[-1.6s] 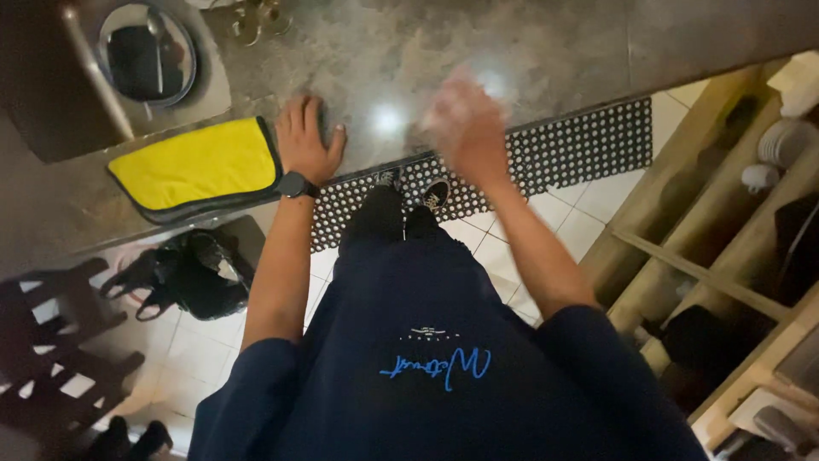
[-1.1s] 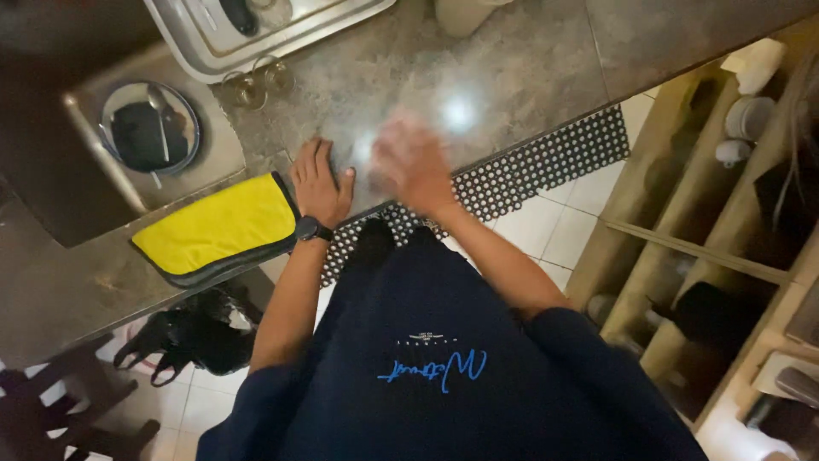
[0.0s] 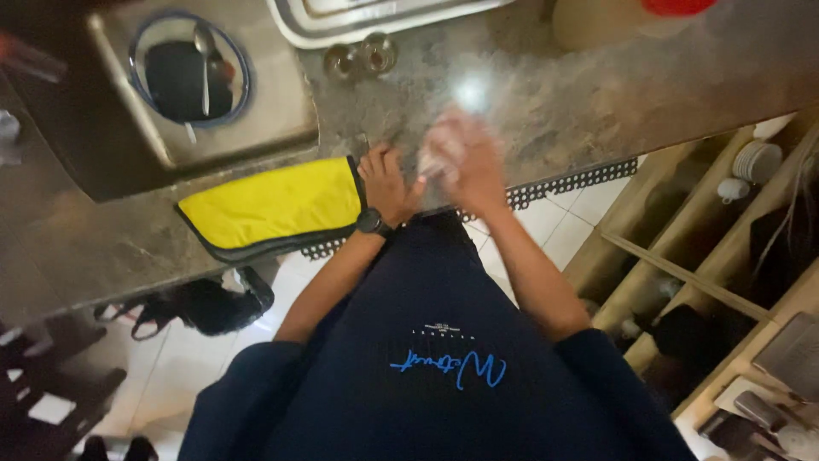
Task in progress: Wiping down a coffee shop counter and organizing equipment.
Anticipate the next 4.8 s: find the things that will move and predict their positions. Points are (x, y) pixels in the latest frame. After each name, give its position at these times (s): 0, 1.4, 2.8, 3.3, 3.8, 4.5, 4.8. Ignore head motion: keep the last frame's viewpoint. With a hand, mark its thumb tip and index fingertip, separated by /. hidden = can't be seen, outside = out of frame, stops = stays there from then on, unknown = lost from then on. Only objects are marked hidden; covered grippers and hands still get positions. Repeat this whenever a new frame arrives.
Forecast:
red and white checkered cloth: (448, 146) (468, 138) (668, 102) (666, 86) (659, 83) (660, 84) (654, 86)
stacked plastic pitchers with red funnel: (621, 18) hidden outside (571, 60) (601, 54) (595, 37) (603, 63)
left hand: (425, 175)/(400, 152) (414, 97)/(393, 57) (629, 36)/outside (563, 94)/(545, 36) (552, 135)/(517, 9) (537, 108)/(498, 16) (535, 145)/(485, 10)
right hand: (437, 165)/(427, 141) (444, 161)/(463, 109) (630, 108)/(671, 80) (625, 98)/(664, 66) (624, 95)/(663, 59) (622, 95)/(662, 58) (616, 96)/(655, 61)

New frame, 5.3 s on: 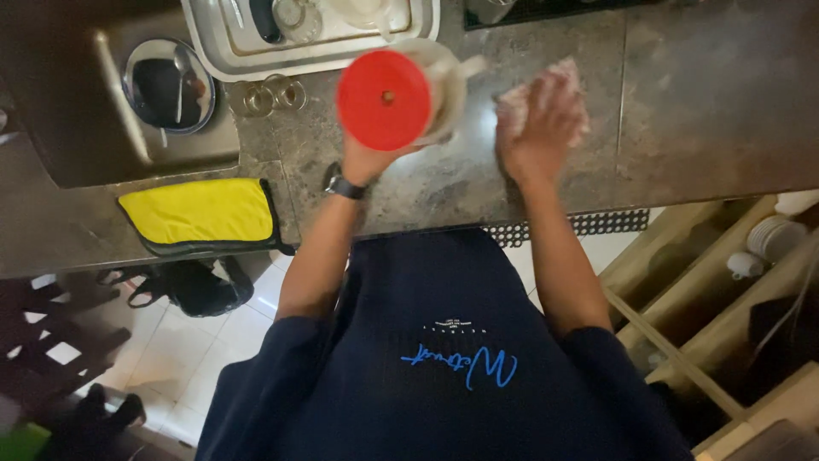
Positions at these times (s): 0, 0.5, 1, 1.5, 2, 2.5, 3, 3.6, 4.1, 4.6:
red and white checkered cloth: (541, 106) (475, 89) (577, 81) (648, 79) (400, 171) (299, 137) (543, 161) (440, 149) (646, 144) (490, 163)
stacked plastic pitchers with red funnel: (403, 96) (300, 103) (313, 78) stops
left hand: (391, 149)/(363, 101) (342, 146)/(312, 119) (388, 171)/(361, 150) (393, 172)/(370, 143) (392, 187)/(380, 167) (306, 201)/(290, 189) (342, 201)/(322, 173) (347, 191)/(333, 168) (405, 197)/(380, 171) (453, 198)/(441, 177)
right hand: (510, 112)/(546, 80) (439, 98)/(457, 59) (538, 87)/(583, 52) (627, 69)/(664, 46) (373, 197)/(373, 170) (284, 170)/(272, 134) (524, 160)/(557, 141) (427, 162)/(416, 137) (628, 129)/(675, 124) (597, 141)/(620, 123)

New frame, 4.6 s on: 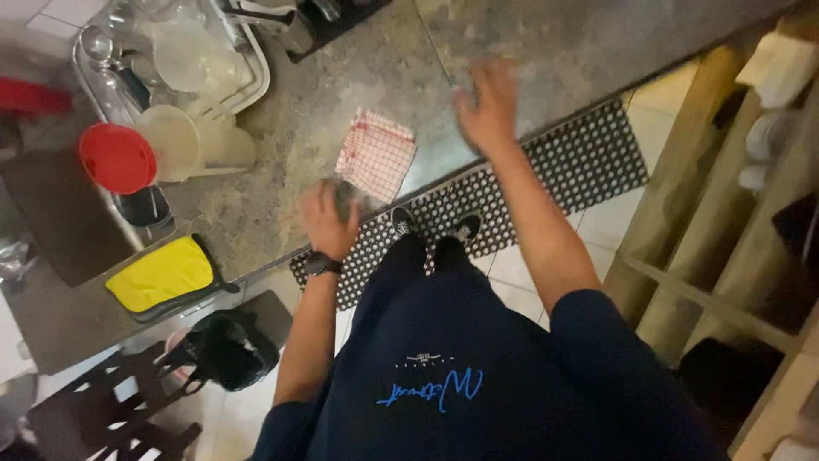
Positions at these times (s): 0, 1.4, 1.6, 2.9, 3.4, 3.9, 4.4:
red and white checkered cloth: (376, 154) (516, 27) (502, 68) (588, 118) (575, 123) (548, 153) (632, 101)
left hand: (357, 198)/(335, 184) (548, 57)/(554, 8) (529, 86)/(533, 45) (537, 172)/(523, 150) (535, 181)/(515, 167) (523, 187)/(509, 179) (523, 181)/(511, 176)
right hand: (455, 94)/(469, 68) (572, 85)/(577, 54) (559, 105)/(575, 74) (560, 142)/(581, 108) (562, 134)/(579, 120) (537, 175)/(542, 149) (633, 106)/(647, 96)

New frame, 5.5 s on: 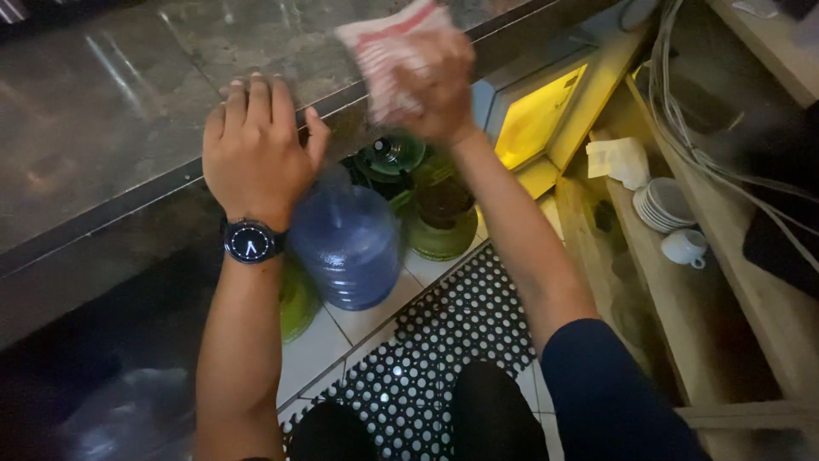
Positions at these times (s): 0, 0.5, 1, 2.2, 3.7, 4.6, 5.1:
red and white checkered cloth: (397, 54) (369, 62) (501, 4) (323, 85) (284, 37) (325, 84) (307, 52)
left hand: (306, 104)/(270, 77) (307, 102)/(272, 80) (308, 98)/(273, 79) (333, 93)/(287, 34) (348, 39)/(316, 20) (373, 103)/(345, 65) (356, 78)/(327, 44)
right hand: (384, 117)/(386, 62) (341, 110)/(339, 66) (482, 23)/outside (391, 4)/outside (409, 39)/(397, 18) (495, 404)/(494, 400) (475, 348)/(482, 342)

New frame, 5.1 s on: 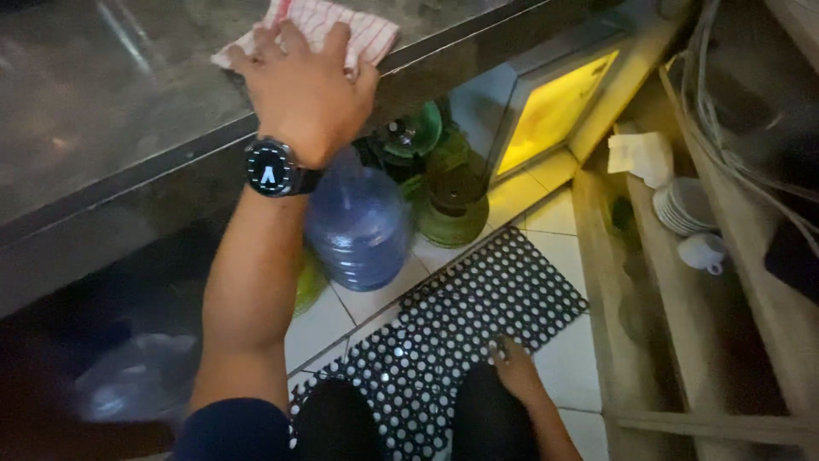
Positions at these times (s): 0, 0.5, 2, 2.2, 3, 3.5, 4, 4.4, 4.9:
red and white checkered cloth: (311, 33) outside (297, 32) (186, 61) (253, 21) (251, 71) (285, 71) (302, 57) (335, 27)
left hand: (363, 62)/(334, 23) (447, 0)/outside (361, 38)/(326, 2) (262, 47)/(209, 28) (337, 38)/outside (345, 111)/(294, 59) (371, 77)/(314, 22) (376, 90)/(352, 38) (412, 46)/outside
right hand: (492, 347)/(501, 340) (462, 348)/(470, 347) (432, 14)/outside (425, 13)/outside (423, 10)/outside (410, 17)/(402, 4) (407, 15)/(402, 1) (414, 7)/outside outside

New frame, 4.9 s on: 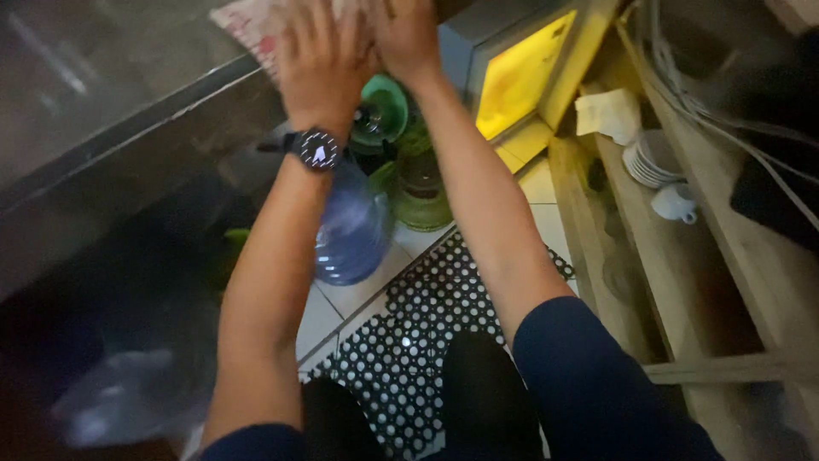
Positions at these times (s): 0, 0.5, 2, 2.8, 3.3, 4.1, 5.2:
red and white checkered cloth: (292, 28) (284, 52) hidden (228, 54) (114, 50) (226, 19) outside
left hand: (372, 43)/outside (370, 59)/(318, 9) unknown
right hand: outside (409, 4)/outside (420, 16)/(391, 7) (385, 11)/(369, 3) outside (364, 6)/outside outside

